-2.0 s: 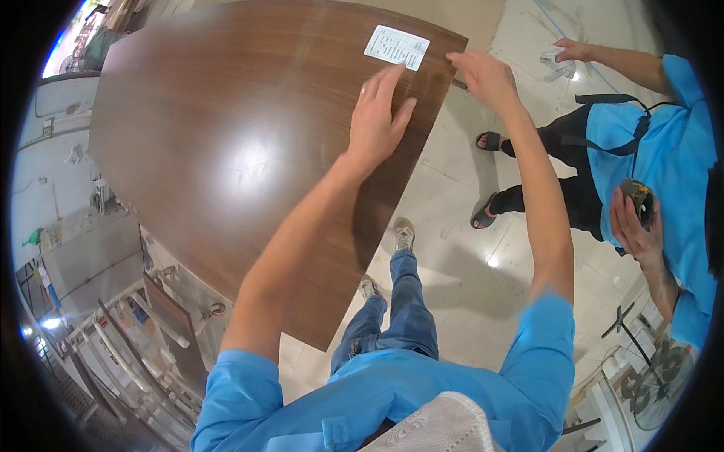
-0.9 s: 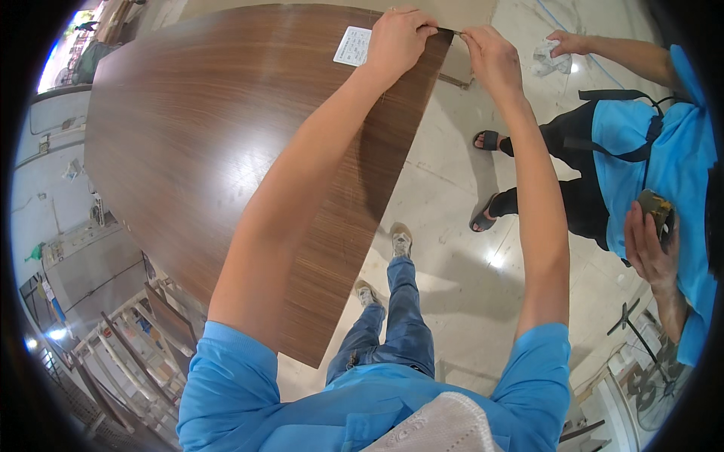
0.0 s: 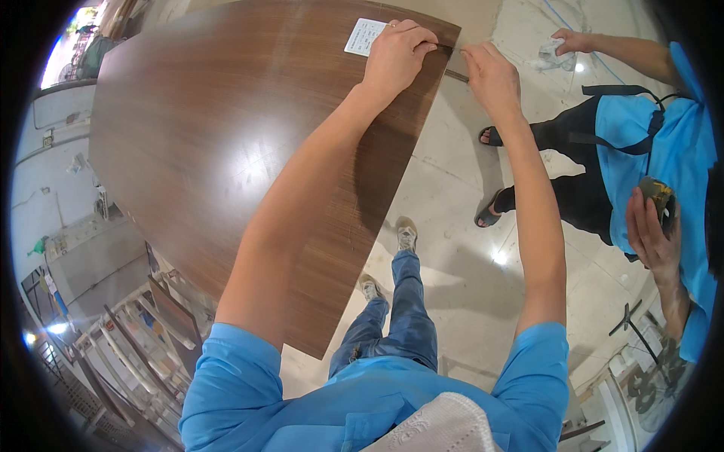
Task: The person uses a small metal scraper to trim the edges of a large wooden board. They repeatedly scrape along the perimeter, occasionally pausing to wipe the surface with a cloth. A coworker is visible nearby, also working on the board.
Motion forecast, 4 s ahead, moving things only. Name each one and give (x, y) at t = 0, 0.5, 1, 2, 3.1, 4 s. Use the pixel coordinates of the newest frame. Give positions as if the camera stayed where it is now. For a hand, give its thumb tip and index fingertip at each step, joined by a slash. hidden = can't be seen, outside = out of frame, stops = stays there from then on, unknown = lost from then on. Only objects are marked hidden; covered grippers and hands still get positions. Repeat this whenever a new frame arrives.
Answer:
small flat metal scraper blade: (448, 47) (438, 81) (410, 156) (357, 285) (398, 308) (475, 46)
left hand: (432, 46)/(433, 41) (419, 80)/(421, 75) (392, 154)/(393, 151) (341, 284)/(342, 284) (344, 311)/(345, 294) (419, 146)/(430, 114)
right hand: (468, 58)/(464, 52) (455, 94)/(452, 88) (427, 165)/(426, 160) (372, 290)/(369, 287) (394, 321)/(394, 317) (465, 56)/(471, 62)

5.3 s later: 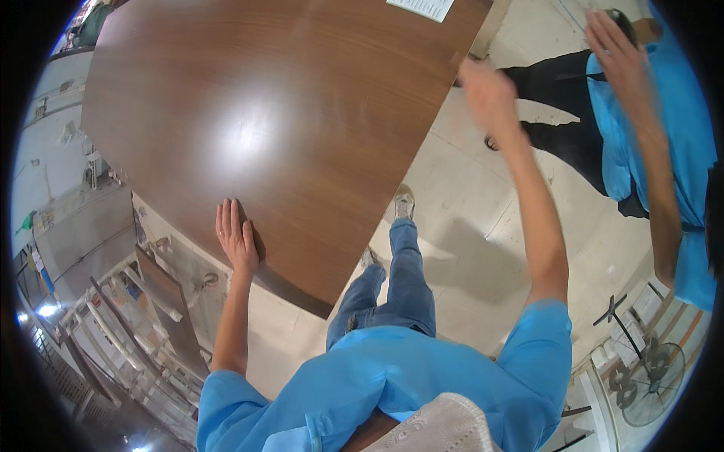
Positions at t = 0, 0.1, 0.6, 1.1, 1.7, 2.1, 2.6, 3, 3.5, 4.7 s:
small flat metal scraper blade: (457, 60) (468, 41) (417, 146) (361, 254) (338, 293) (492, 233) (488, 64) (464, 9) (441, 51) (334, 263)
left hand: (246, 223)/(234, 201) (245, 222)/(233, 200) (249, 207)/(238, 187) (249, 246)/(243, 229) (295, 253)/(288, 233) (396, 167)/(402, 138) (446, 65)/(455, 40) (337, 262)/(335, 236) (330, 263)/(325, 236) (236, 327)/(232, 310)
right hand: (464, 79)/(455, 63) (471, 55)/(466, 44) (418, 170)/(411, 152) (361, 271)/(351, 260) (344, 300)/(340, 296) (487, 245)/(490, 235) (485, 79)/(485, 71) (460, 21)/(459, 11) (433, 75)/(427, 60) (343, 270)/(336, 265)

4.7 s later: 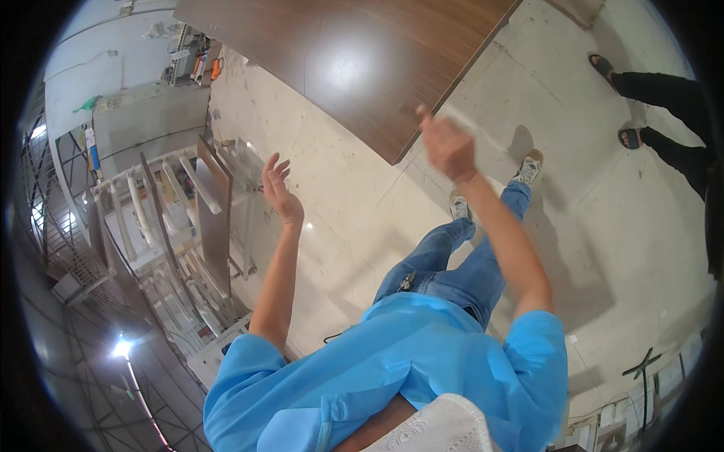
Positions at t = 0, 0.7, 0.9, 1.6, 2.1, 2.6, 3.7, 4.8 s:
small flat metal scraper blade: (420, 111) (585, 158) (611, 146) hidden hidden outside outside hidden
left hand: (270, 170)/(274, 154) (479, 37)/(486, 14) (510, 3)/outside outside outside outside outside unknown
right hand: (428, 125)/(422, 113) (582, 172)/(583, 164) (611, 161)/(611, 154) (632, 6)/(631, 8) unknown

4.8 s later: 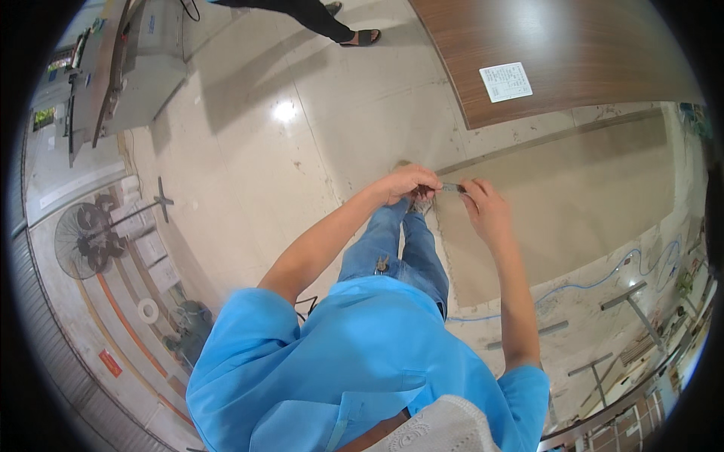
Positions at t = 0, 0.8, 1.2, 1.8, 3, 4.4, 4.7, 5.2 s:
small flat metal scraper blade: (450, 188) (462, 138) (467, 131) (477, 130) (480, 129) (542, 141) (546, 268) (587, 264)
left hand: (439, 183)/(436, 190) (449, 131)/(449, 135) (457, 123)/(456, 128) (464, 119)/(464, 124) (466, 119)/(466, 123) (469, 116)/(468, 103) (461, 127)/(478, 114) (455, 136)/(477, 111)
right hand: (463, 196)/(465, 183) (473, 140)/(469, 145) (480, 135)/(476, 140) (491, 136)/(487, 138) (491, 139)/(487, 142) (557, 166)/(552, 162) (555, 280)/(550, 277) (584, 276)/(585, 268)

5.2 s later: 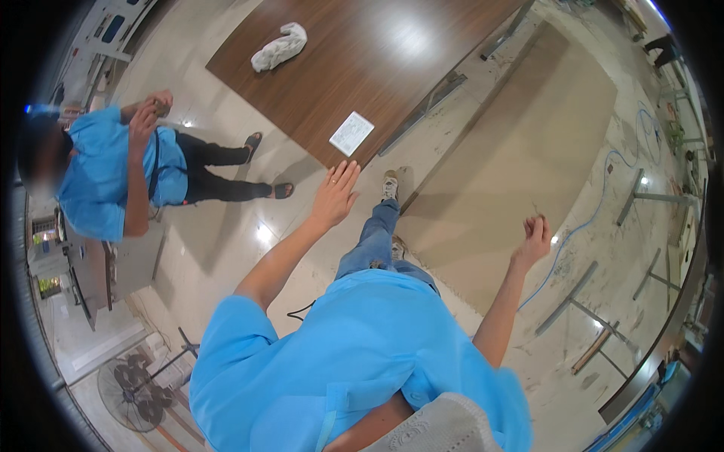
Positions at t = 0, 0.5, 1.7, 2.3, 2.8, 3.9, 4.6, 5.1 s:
small flat metal scraper blade: (537, 209) (570, 126) (568, 28) outside outside outside outside outside
left hand: (357, 193)/(359, 165) (410, 141)/(417, 116) (510, 22)/(509, 11) outside outside outside outside outside
right hand: (541, 220)/(539, 214) (562, 145)/(562, 140) (570, 33)/(566, 33) outside outside outside outside outside

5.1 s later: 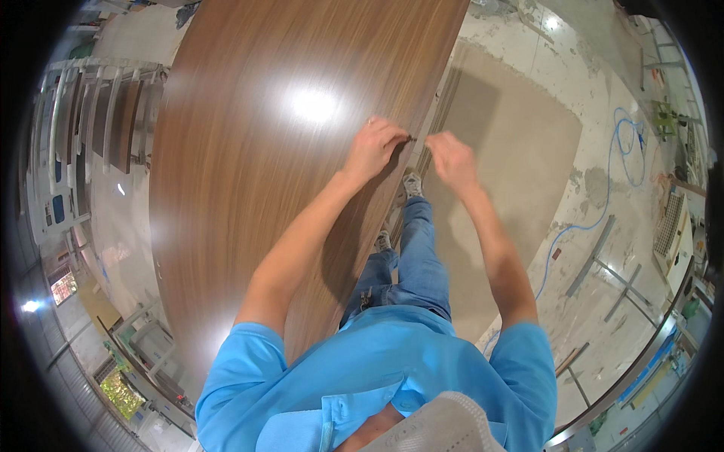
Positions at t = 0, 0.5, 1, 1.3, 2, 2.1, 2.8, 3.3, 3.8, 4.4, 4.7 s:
small flat metal scraper blade: (416, 139) (450, 48) (431, 103) (415, 144) (385, 227) (408, 176) (381, 235) (353, 304) (361, 281) (332, 336) (328, 350)
left hand: (404, 130)/(406, 128) (438, 47)/(439, 45) (414, 102)/(416, 98) (399, 144)/(401, 139) (369, 222)/(373, 221) (390, 178)/(393, 176) (366, 234)/(367, 233) (340, 304)/(341, 304) (344, 284)/(346, 283) (322, 336)/(323, 336) (318, 350)/(319, 351)
right hand: (433, 140)/(430, 135) (464, 55)/(460, 52) (443, 109)/(440, 105) (428, 151)/(427, 145) (401, 228)/(396, 223) (424, 184)/(418, 179) (395, 240)/(390, 235) (366, 308)/(362, 303) (374, 285)/(369, 282) (344, 338)/(340, 336) (339, 351)/(335, 350)

